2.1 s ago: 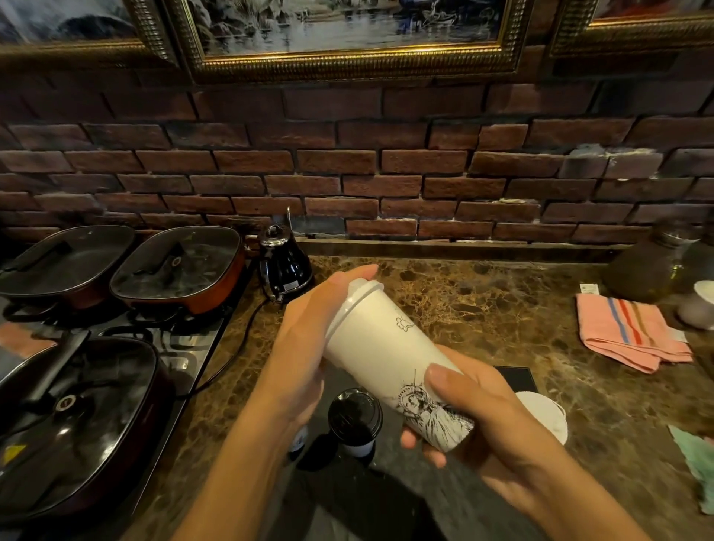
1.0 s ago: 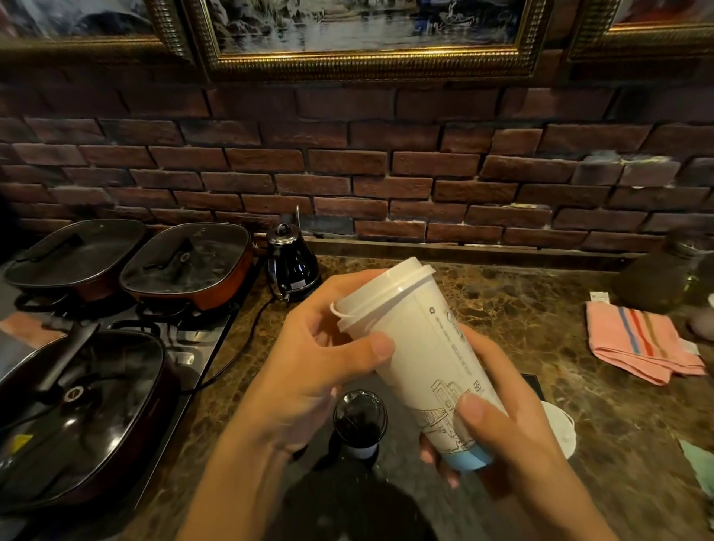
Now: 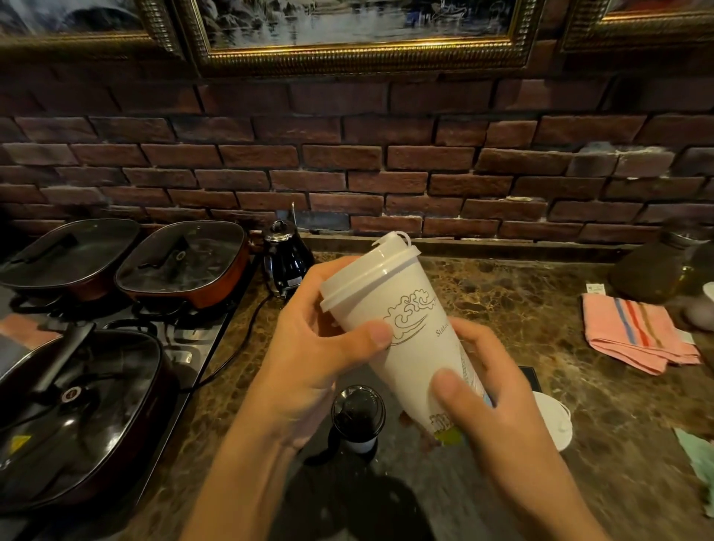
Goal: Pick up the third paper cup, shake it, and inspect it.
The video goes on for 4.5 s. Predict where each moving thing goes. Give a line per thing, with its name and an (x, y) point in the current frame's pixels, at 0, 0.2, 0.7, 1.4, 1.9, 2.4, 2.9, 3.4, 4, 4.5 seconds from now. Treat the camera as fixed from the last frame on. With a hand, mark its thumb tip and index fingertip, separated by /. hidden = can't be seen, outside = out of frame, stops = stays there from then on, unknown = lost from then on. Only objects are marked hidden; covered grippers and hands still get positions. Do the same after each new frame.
white-lidded printed paper cup: (407, 340) (410, 338) (412, 337) (419, 349) (443, 379) (444, 363) (456, 352) (471, 370) (460, 412) (450, 423)
left hand: (400, 338)/(375, 265) (399, 335)/(379, 259) (399, 334)/(375, 264) (410, 339)/(386, 279) (426, 354)/(403, 285) (430, 343)/(404, 288) (462, 376)/(420, 300) (483, 405)/(440, 333) (424, 403)/(438, 395) (425, 424)/(427, 422)
right hand: (427, 376)/(426, 317) (419, 403)/(429, 319) (436, 372)/(427, 315) (434, 385)/(433, 320) (481, 363)/(395, 373) (460, 383)/(447, 331) (485, 358)/(463, 323) (486, 356)/(464, 340) (471, 412)/(458, 395) (461, 427)/(452, 408)

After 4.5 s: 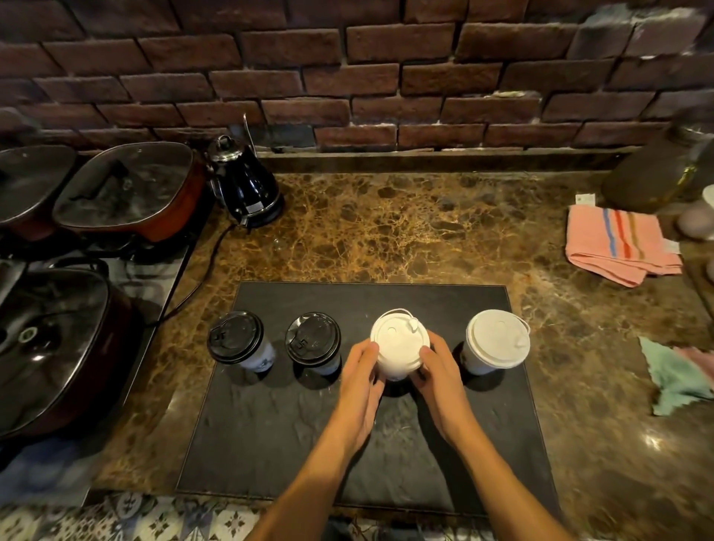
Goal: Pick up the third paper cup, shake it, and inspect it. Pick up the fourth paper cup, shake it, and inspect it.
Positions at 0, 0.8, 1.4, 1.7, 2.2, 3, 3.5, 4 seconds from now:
tall white-lidded printed paper cup: (493, 344) (493, 344) (493, 344) (534, 345) (537, 327) (652, 353) (705, 372) outside
left hand: (380, 347)/(385, 344) (373, 355)/(381, 356) (505, 381)/(499, 354) (531, 366)/(516, 306) (527, 335)/(510, 290) (521, 218)/(536, 256) (510, 255)/(564, 242) (606, 222)/(596, 204)
right hand: (415, 349)/(409, 331) (424, 354)/(419, 337) (485, 392)/(508, 373) (488, 347)/(491, 330) (483, 356)/(500, 323) (572, 320)/(527, 308) (631, 327)/(581, 315) outside/(654, 293)

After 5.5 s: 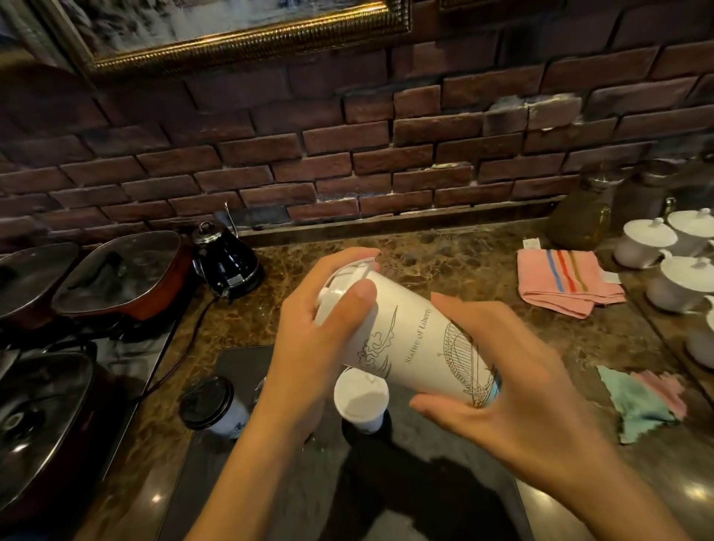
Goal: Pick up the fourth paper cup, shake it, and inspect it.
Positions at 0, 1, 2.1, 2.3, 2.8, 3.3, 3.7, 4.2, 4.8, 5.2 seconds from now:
tall white-lidded printed paper cup: (408, 338) (408, 361) (397, 363) (404, 365) (389, 367) (392, 359) (387, 360) (374, 357) (372, 367) (374, 353)
left hand: (369, 285)/(377, 258) (364, 287)/(387, 272) (363, 292)/(382, 277) (371, 299)/(391, 277) (347, 268)/(385, 275) (348, 276)/(377, 272) (337, 278)/(372, 278) (330, 273)/(362, 271) (325, 277)/(363, 274) (326, 262)/(361, 259)
right hand: (417, 404)/(426, 297) (408, 439)/(418, 330) (387, 444)/(412, 319) (405, 433)/(409, 335) (373, 451)/(406, 320) (379, 421)/(409, 320) (380, 423)/(384, 344) (361, 434)/(384, 313) (359, 452)/(379, 310) (379, 403)/(383, 313)

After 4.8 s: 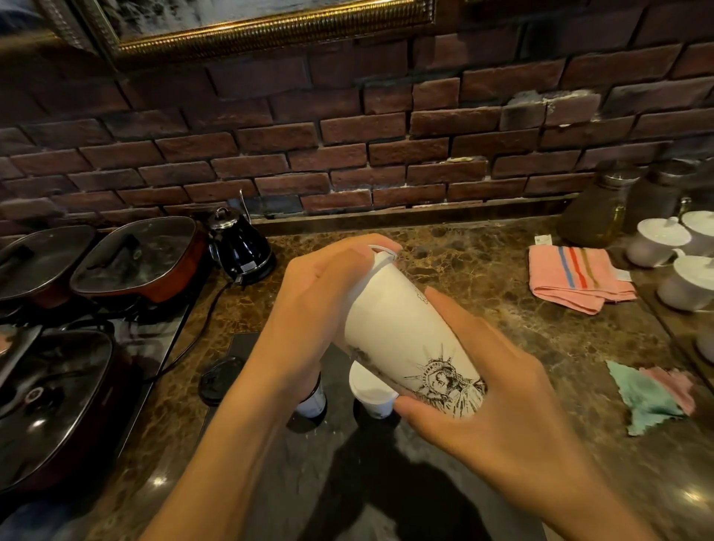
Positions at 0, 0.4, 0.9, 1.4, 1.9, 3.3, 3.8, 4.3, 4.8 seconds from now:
tall white-lidded printed paper cup: (408, 338) (409, 326) (396, 329) (368, 318) (369, 325) (380, 330) (377, 333) (378, 338) (391, 338)
left hand: (365, 252)/(399, 252) (367, 237)/(397, 236) (357, 240)/(390, 234) (344, 303)/(342, 235) (362, 294)/(348, 249) (363, 303)/(350, 258) (364, 297)/(351, 260) (378, 306)/(357, 268) (389, 316)/(365, 281)
right hand: (396, 416)/(417, 284) (418, 369)/(416, 290) (406, 384)/(397, 309) (428, 356)/(365, 333) (398, 352)/(379, 311) (434, 335)/(355, 349) (419, 339)/(363, 338) (397, 370)/(397, 314) (388, 385)/(409, 308)

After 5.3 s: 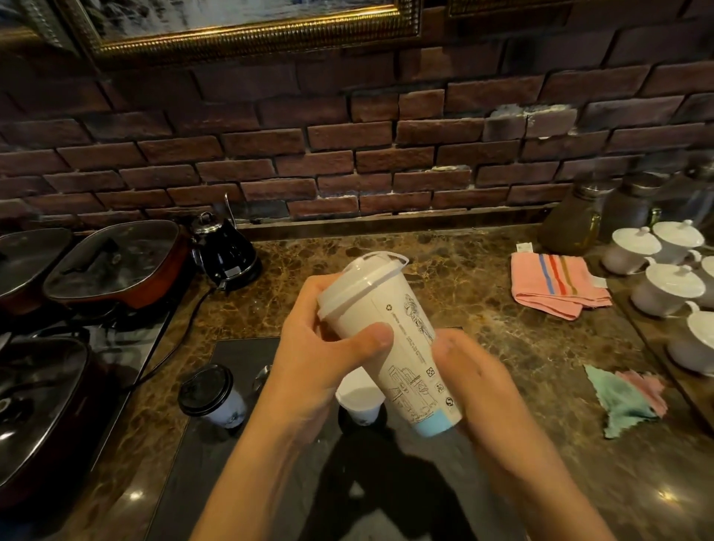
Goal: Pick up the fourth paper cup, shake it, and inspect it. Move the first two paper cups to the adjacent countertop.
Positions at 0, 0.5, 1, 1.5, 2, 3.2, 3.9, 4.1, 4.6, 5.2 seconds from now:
tall white-lidded printed paper cup: (393, 342) (443, 349) (458, 359) (453, 385) (449, 385) (466, 385) stops
black-lidded paper cup: (213, 396) (213, 396) (213, 396) (213, 396) (213, 396) (213, 396) (213, 396) (213, 396) (214, 392) (177, 367)
black-lidded paper cup: (261, 384) (261, 384) (261, 384) (261, 384) (261, 384) (261, 384) (261, 384) (261, 384) (281, 388) (232, 352)
left hand: (390, 337)/(366, 283) (478, 359)/(445, 290) (484, 386)/(449, 332) (458, 396)/(444, 367) (454, 400)/(434, 371) (263, 396)/(213, 345) (203, 447)/(162, 409) (222, 435)/(189, 400) (234, 411)/(207, 376) (201, 387)/(168, 354)
right hand: (428, 339)/(402, 337) (478, 319)/(457, 304) (476, 356)/(478, 334) (471, 385)/(467, 366) (466, 385)/(461, 369) (362, 389)/(371, 336) (251, 466)/(298, 425) (259, 437)/(316, 410) (260, 413)/(305, 379) (213, 380)/(259, 340)

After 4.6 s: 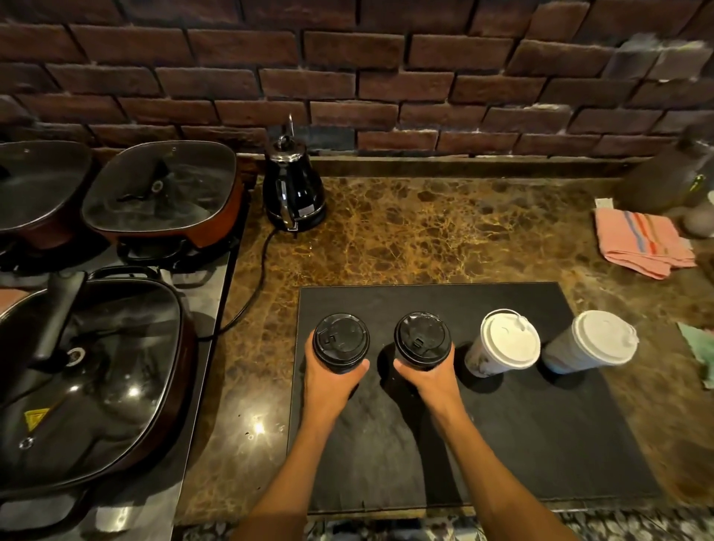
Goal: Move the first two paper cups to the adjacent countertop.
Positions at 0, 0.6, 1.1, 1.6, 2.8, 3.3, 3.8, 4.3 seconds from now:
black-lidded paper cup: (340, 345) (307, 319) (50, 454) hidden hidden hidden hidden hidden
black-lidded paper cup: (423, 342) (396, 305) (224, 334) hidden hidden hidden hidden hidden
left hand: (370, 365)/(326, 328) (338, 340)/(294, 304) (145, 440)/outside unknown
right hand: (391, 367)/(430, 333) (364, 334)/(401, 292) (204, 397)/(220, 304) unknown

